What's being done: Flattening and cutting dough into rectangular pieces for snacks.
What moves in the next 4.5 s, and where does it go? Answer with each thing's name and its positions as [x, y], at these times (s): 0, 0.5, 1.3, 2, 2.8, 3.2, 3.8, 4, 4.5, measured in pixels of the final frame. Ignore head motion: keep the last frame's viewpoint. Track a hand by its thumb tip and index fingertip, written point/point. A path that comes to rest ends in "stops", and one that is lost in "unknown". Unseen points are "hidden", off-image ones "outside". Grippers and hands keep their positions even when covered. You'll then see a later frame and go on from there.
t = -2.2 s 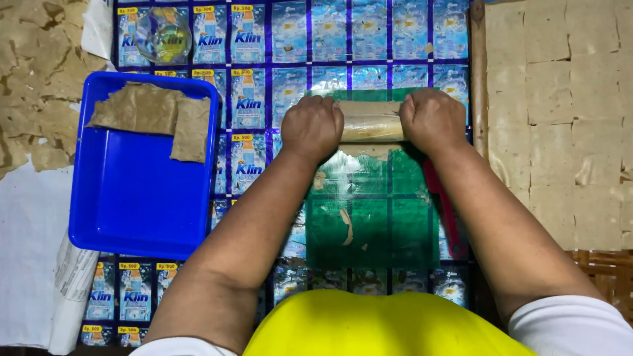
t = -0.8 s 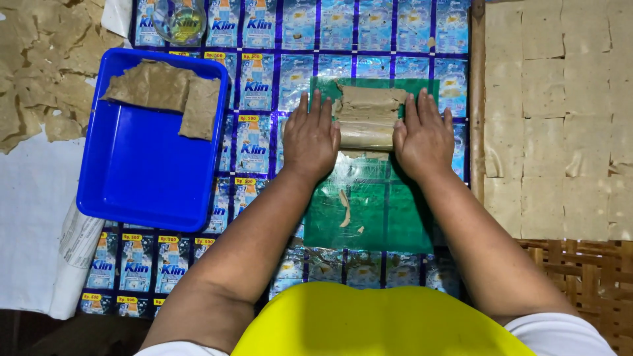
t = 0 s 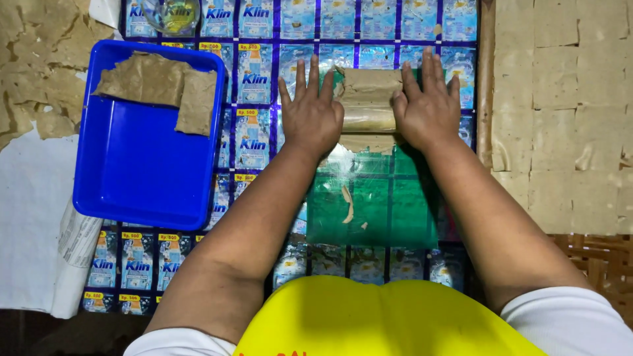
plastic-wrapped rolling pin: [369, 120] [364, 154] [367, 123] [369, 116] [357, 170] [364, 153] [360, 163] [358, 179] [356, 180]
left hand: [334, 102]/[328, 71] [332, 162]/[327, 133] [337, 104]/[329, 83] [340, 102]/[334, 79] [325, 195]/[321, 162] [336, 162]/[319, 131] [336, 174]/[317, 140] [335, 205]/[316, 168] [333, 208]/[316, 170]
right hand: [400, 94]/[408, 62] [396, 154]/[418, 120] [396, 90]/[409, 61] [396, 91]/[406, 60] [389, 186]/[413, 150] [382, 161]/[415, 124] [378, 179]/[412, 141] [374, 212]/[407, 173] [373, 218]/[406, 178]

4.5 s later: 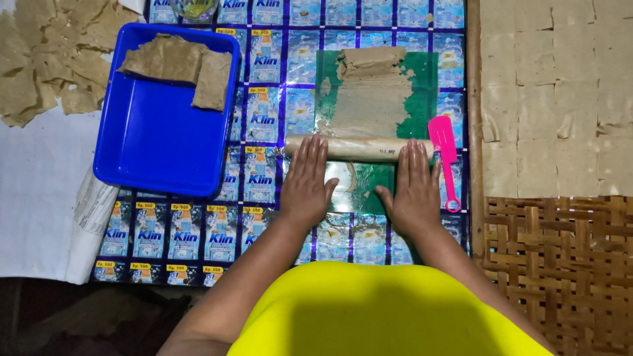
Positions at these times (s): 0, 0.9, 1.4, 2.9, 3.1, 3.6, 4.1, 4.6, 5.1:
plastic-wrapped rolling pin: [360, 149] [366, 109] [368, 73] [368, 123] [367, 128] [362, 154] [364, 122] [359, 157] [361, 94]
left hand: [338, 178]/[323, 140] [342, 99]/[326, 70] [336, 32]/outside [330, 100]/[326, 64] [333, 108]/[327, 80] [332, 169]/[325, 139] [339, 102]/[328, 78] [324, 183]/[323, 153] [337, 65]/[326, 34]
right hand: [376, 187]/[407, 146] [392, 102]/[414, 72] [393, 26]/outside [397, 93]/[407, 64] [397, 108]/[407, 80] [388, 168]/[416, 133] [387, 98]/[411, 69] [384, 182]/[402, 146] [386, 66]/[399, 33]

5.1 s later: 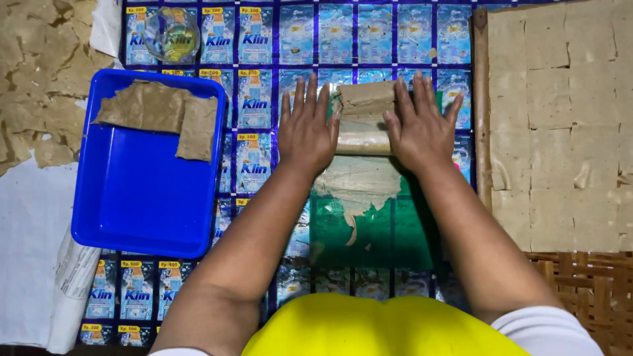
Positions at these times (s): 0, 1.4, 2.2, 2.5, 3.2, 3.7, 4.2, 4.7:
plastic-wrapped rolling pin: [363, 141] [288, 131] [277, 134] [277, 133] [275, 134] [277, 131] [275, 134] [274, 135]
pink plastic spatula: [457, 168] [472, 185] [458, 120] [442, 119] [379, 121] [444, 163] [438, 187] [391, 187]
left hand: [337, 113]/[325, 81] [288, 193]/[272, 165] [284, 194]/[284, 175] stops
right hand: [388, 113]/[401, 79] [463, 176]/[461, 169] [439, 122]/[438, 118] [423, 122]/[422, 119] [360, 127]/[366, 122] [426, 165]/[429, 160] [419, 190]/[420, 185] [374, 192]/[377, 186]

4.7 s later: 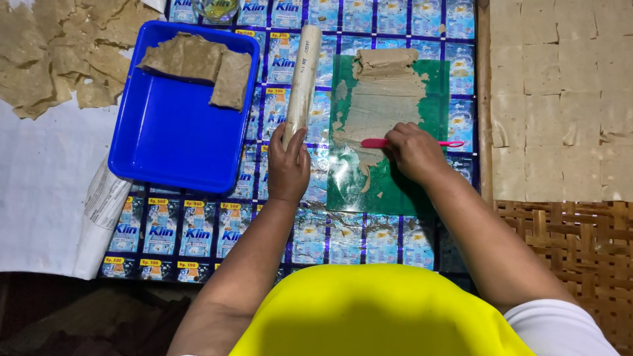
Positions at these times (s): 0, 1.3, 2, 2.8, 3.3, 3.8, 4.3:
pink plastic spatula: [404, 143] [420, 159] [456, 74] [452, 99] [428, 75] [419, 162] [411, 168]
large tan dough slab: [382, 104] [382, 104] [388, 71] [389, 71] [386, 71] [391, 70] [391, 70]
right hand: [386, 150]/[390, 144] [416, 161]/[404, 140] [431, 79]/[425, 75] [441, 97]/[443, 93] [417, 71]/[422, 67] [418, 160]/[432, 156] [407, 166]/[418, 166]

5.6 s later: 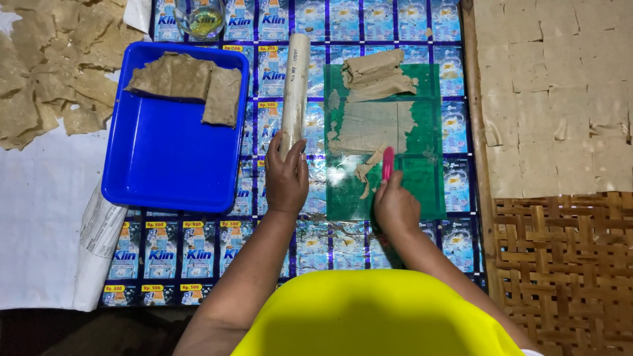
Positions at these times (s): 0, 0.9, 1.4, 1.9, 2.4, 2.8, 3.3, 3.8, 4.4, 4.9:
pink plastic spatula: [386, 180] [372, 171] [372, 136] [423, 146] [433, 148] [429, 94] [414, 124] [385, 149] [416, 146] [424, 148]
thin rectangular dough piece: hidden hidden hidden [382, 129] [382, 129] [382, 129] [382, 129] [360, 146] [359, 159] [424, 185]
left hand: [303, 157]/[304, 142] [302, 158]/[304, 142] [303, 156]/[305, 141] [303, 157]/[306, 141] [301, 158]/[304, 142] [300, 157]/[303, 143] [316, 144]/[316, 130] [334, 123]/[358, 126] [323, 137]/[348, 142] [376, 144]/[405, 158]
right hand: [385, 182]/[397, 178] [370, 172]/[380, 169] [371, 137]/[382, 132] [421, 156]/[426, 141] [433, 158]/[420, 139] [435, 95]/[431, 90] [409, 123]/[414, 131] [394, 160]/[391, 148] [414, 155]/[416, 145] [472, 178]/[437, 176]

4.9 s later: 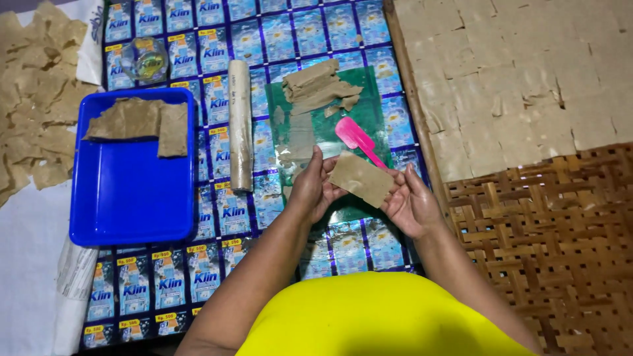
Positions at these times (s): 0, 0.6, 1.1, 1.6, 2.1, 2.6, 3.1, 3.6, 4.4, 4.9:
pink plastic spatula: [364, 145] [364, 145] [364, 145] [364, 145] [364, 145] [370, 143] [363, 140] [359, 199] [323, 143] [361, 117]
thin rectangular dough piece: [362, 179] [537, 194] outside outside outside outside hidden hidden hidden hidden
left hand: [314, 149]/[348, 157] [415, 188]/[418, 171] [415, 193]/[416, 172] [419, 191]/[418, 171] [419, 190]/[419, 170] [386, 166]/[396, 159] [312, 191]/[286, 166] [294, 187]/[296, 177] [282, 137]/[286, 132] [318, 126]/[318, 102]
right hand: [412, 165]/[380, 169] [589, 194]/[553, 188] outside outside outside [430, 148]/[428, 138] [373, 157]/[362, 135] [360, 205]/[346, 186] [313, 153]/[308, 133] [357, 119]/[356, 117]

